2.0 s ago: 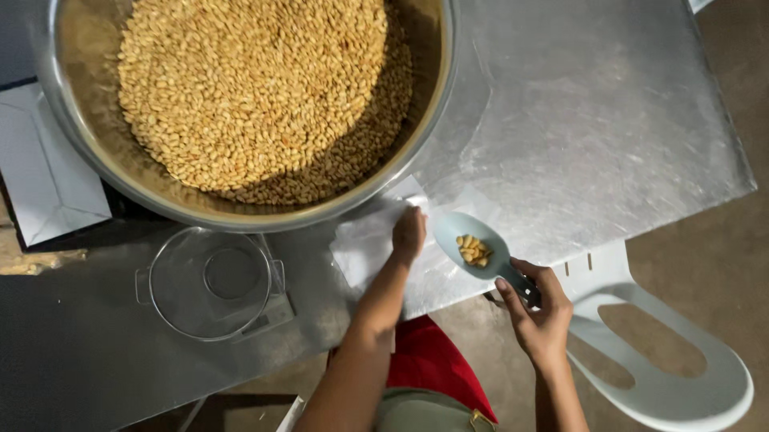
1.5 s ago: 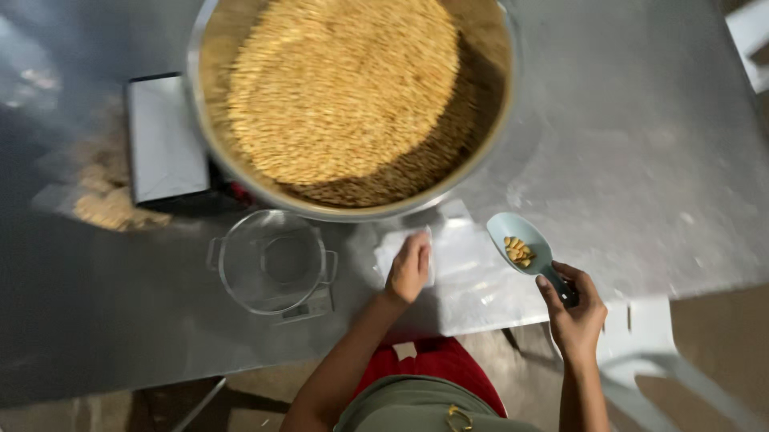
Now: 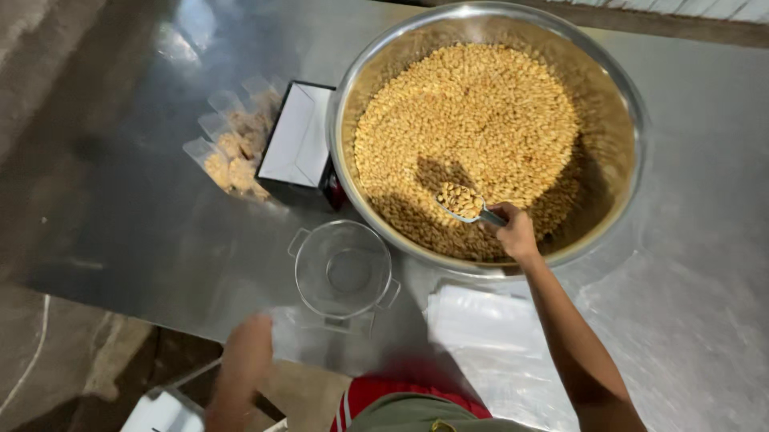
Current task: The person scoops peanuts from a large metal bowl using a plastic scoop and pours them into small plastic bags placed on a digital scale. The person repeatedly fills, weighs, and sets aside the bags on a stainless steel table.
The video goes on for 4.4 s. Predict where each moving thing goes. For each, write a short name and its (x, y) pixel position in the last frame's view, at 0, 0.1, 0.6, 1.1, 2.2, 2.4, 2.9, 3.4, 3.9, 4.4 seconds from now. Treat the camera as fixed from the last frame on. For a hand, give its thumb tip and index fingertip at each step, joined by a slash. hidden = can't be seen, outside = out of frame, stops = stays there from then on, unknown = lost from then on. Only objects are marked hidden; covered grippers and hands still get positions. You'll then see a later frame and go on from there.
light blue plastic scoop: (465, 205) (466, 215) (465, 210) (470, 184) (431, 202) (460, 185) (483, 179) (491, 185) (512, 192) (485, 192)
small clear plastic bag: (279, 326) (304, 324) (414, 219) (422, 195) (384, 171) (403, 178) (440, 191) (433, 202) (440, 230) (401, 325)
left hand: (267, 336)/(271, 328) (296, 311)/(298, 296) (426, 213)/(419, 206) (421, 190)/(426, 179) (370, 182)/(381, 158) (401, 187)/(407, 174) (442, 196)/(446, 183) (439, 201)/(445, 179) (425, 245)/(429, 205) (393, 341)/(393, 318)
right hand: (486, 227)/(491, 215) (489, 231)/(494, 219) (494, 229)/(496, 209) (494, 193)/(495, 177) (445, 220)/(450, 205) (483, 205)/(485, 192) (510, 194)/(514, 173) (521, 202)/(524, 178) (529, 223)/(538, 207) (496, 216)/(509, 206)

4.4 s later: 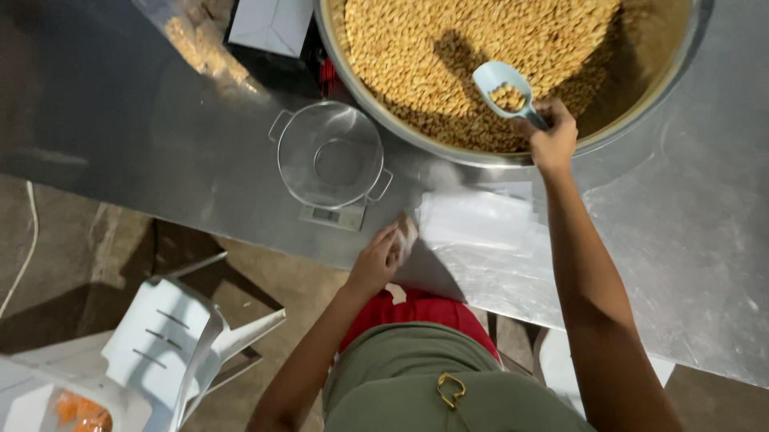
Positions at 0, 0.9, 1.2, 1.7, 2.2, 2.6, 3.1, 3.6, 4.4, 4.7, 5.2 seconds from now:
light blue plastic scoop: (507, 94) (506, 103) (506, 105) (507, 109) (506, 110) (508, 113) (514, 90) (515, 91) (357, 191) stops
small clear plastic bag: (402, 239) (408, 244) (396, 247) (367, 194) (330, 161) (330, 164) (320, 166) stops
left hand: (393, 255)/(394, 233) (403, 262)/(403, 229) (389, 251)/(387, 226) (353, 217)/(353, 174) (325, 165)/(319, 135) (323, 169)/(319, 152) (296, 183)/(299, 165) (242, 234)/(240, 220) (190, 207)/(193, 195) (195, 211)/(198, 197) (208, 212)/(210, 200)
right hand: (517, 123)/(533, 111) (515, 124)/(532, 114) (515, 123)/(532, 111) (516, 129)/(532, 118) (514, 133)/(532, 122) (515, 134)/(535, 127) (520, 119)/(539, 110) (523, 121)/(540, 107) (373, 215)/(386, 197) (368, 218)/(383, 202) (368, 220)/(382, 203)

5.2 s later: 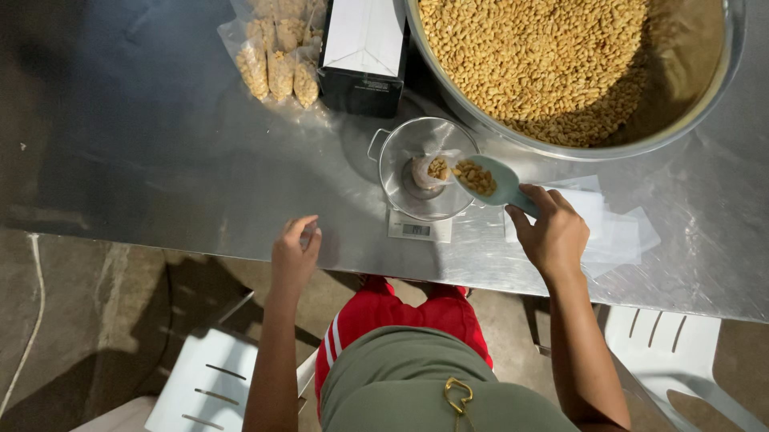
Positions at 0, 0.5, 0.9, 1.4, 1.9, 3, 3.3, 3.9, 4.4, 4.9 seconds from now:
light blue plastic scoop: (490, 181) (494, 176) (546, 176) (592, 202) (529, 133) (531, 144) (521, 125) (672, 154) (726, 230) (602, 113)
small clear plastic bag: (433, 170) (433, 170) (433, 170) (440, 168) (315, 205) (275, 4) outside outside stops
left hand: (319, 230)/(317, 218) (325, 231)/(323, 220) (395, 205)/(396, 183) (424, 157)/(422, 159) (306, 204)/(303, 200) (267, 11)/(268, 12) (261, 2)/outside (512, 176)/(520, 166) (564, 208)/(557, 201) (553, 213)/(555, 205)
right hand: (510, 207)/(523, 188) (510, 204)/(525, 185) (559, 212)/(576, 197) (602, 239)/(623, 224) (548, 165)/(564, 148) (531, 170)/(550, 169) (520, 151)/(538, 147) (660, 192)/(682, 193) (727, 257)/(750, 258) (633, 125)/(632, 104)

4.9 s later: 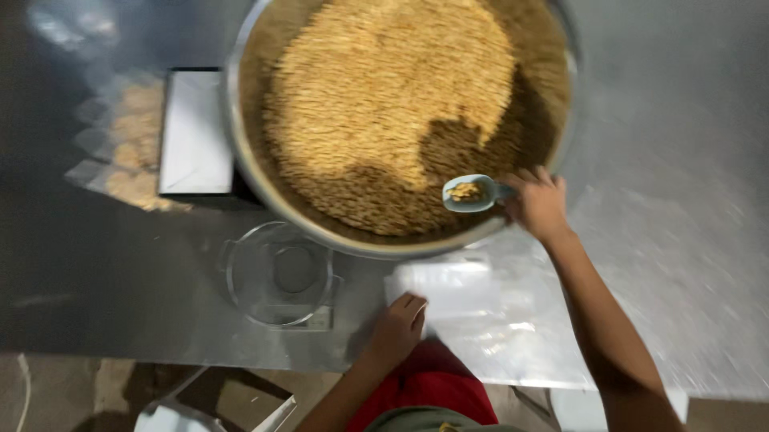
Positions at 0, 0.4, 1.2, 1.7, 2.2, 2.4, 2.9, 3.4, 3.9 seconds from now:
light blue plastic scoop: (473, 193) (401, 199) (427, 178) (428, 192) (420, 207) (412, 210) (491, 119) (413, 189) (458, 176)
small clear plastic bag: (406, 295) (389, 350) (351, 339) (363, 256) (324, 219) (329, 218) (369, 279) (366, 316) (385, 222)
left hand: (423, 314)/(426, 304) (389, 336)/(379, 324) (358, 351)/(352, 338) (368, 252)/(363, 245) (378, 217)/(374, 189) (372, 217)/(369, 190) (347, 295)/(351, 251) (359, 319)/(365, 287) (370, 236)/(373, 208)
right hand: (507, 203)/(501, 182) (414, 200)/(404, 188) (448, 196)/(449, 182) (457, 208)/(454, 188) (453, 216)/(449, 187) (444, 219)/(436, 190) (537, 114)/(527, 84) (432, 199)/(425, 183) (510, 190)/(500, 167)

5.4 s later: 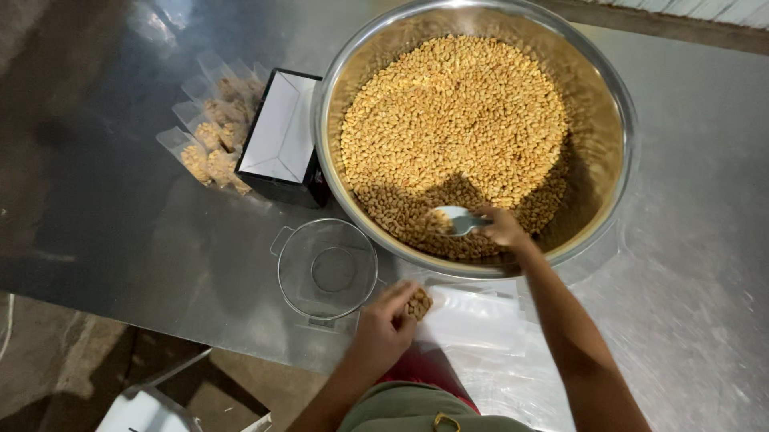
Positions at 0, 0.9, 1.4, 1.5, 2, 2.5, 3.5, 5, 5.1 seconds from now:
light blue plastic scoop: (455, 221) (485, 223) (495, 231) (498, 229) (468, 203) (464, 208) (464, 212) (419, 227) (418, 223)
small clear plastic bag: (417, 304) (428, 231) (422, 251) (423, 267) (411, 323) (356, 267) (337, 267) hidden hidden
left hand: (408, 312)/(413, 282) (419, 239)/(421, 207) (411, 262)/(416, 229) (407, 283)/(413, 248) (406, 333)/(412, 310) (347, 274)/(354, 243) (317, 258)/(322, 234) unknown
right hand: (471, 231)/(470, 212) (521, 239)/(520, 204) (540, 247)/(529, 213) (542, 246)/(533, 214) (483, 221)/(490, 210) (478, 226)/(490, 213) (479, 230)/(489, 214) (433, 243)/(437, 220) (429, 242)/(437, 227)

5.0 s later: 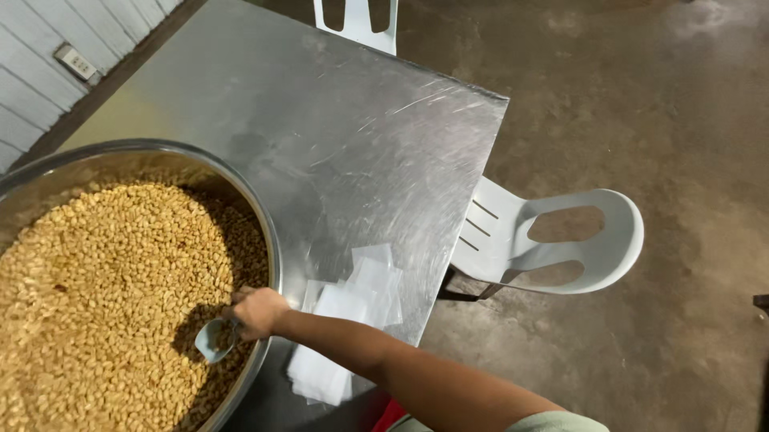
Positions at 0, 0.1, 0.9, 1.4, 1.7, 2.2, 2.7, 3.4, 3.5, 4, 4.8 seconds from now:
light blue plastic scoop: (217, 337) (214, 336) (233, 300) (227, 303) (229, 305) (231, 302) (225, 304) (222, 301) (219, 302) outside outside
right hand: (243, 328)/(222, 313) (241, 331)/(231, 315) (254, 294)/(245, 278) (251, 294)/(241, 281) (251, 295)/(241, 280) (254, 294)/(242, 279) (250, 295)/(238, 281) (244, 291)/(232, 277) (242, 292)/(230, 277) (209, 409)/(185, 401) outside

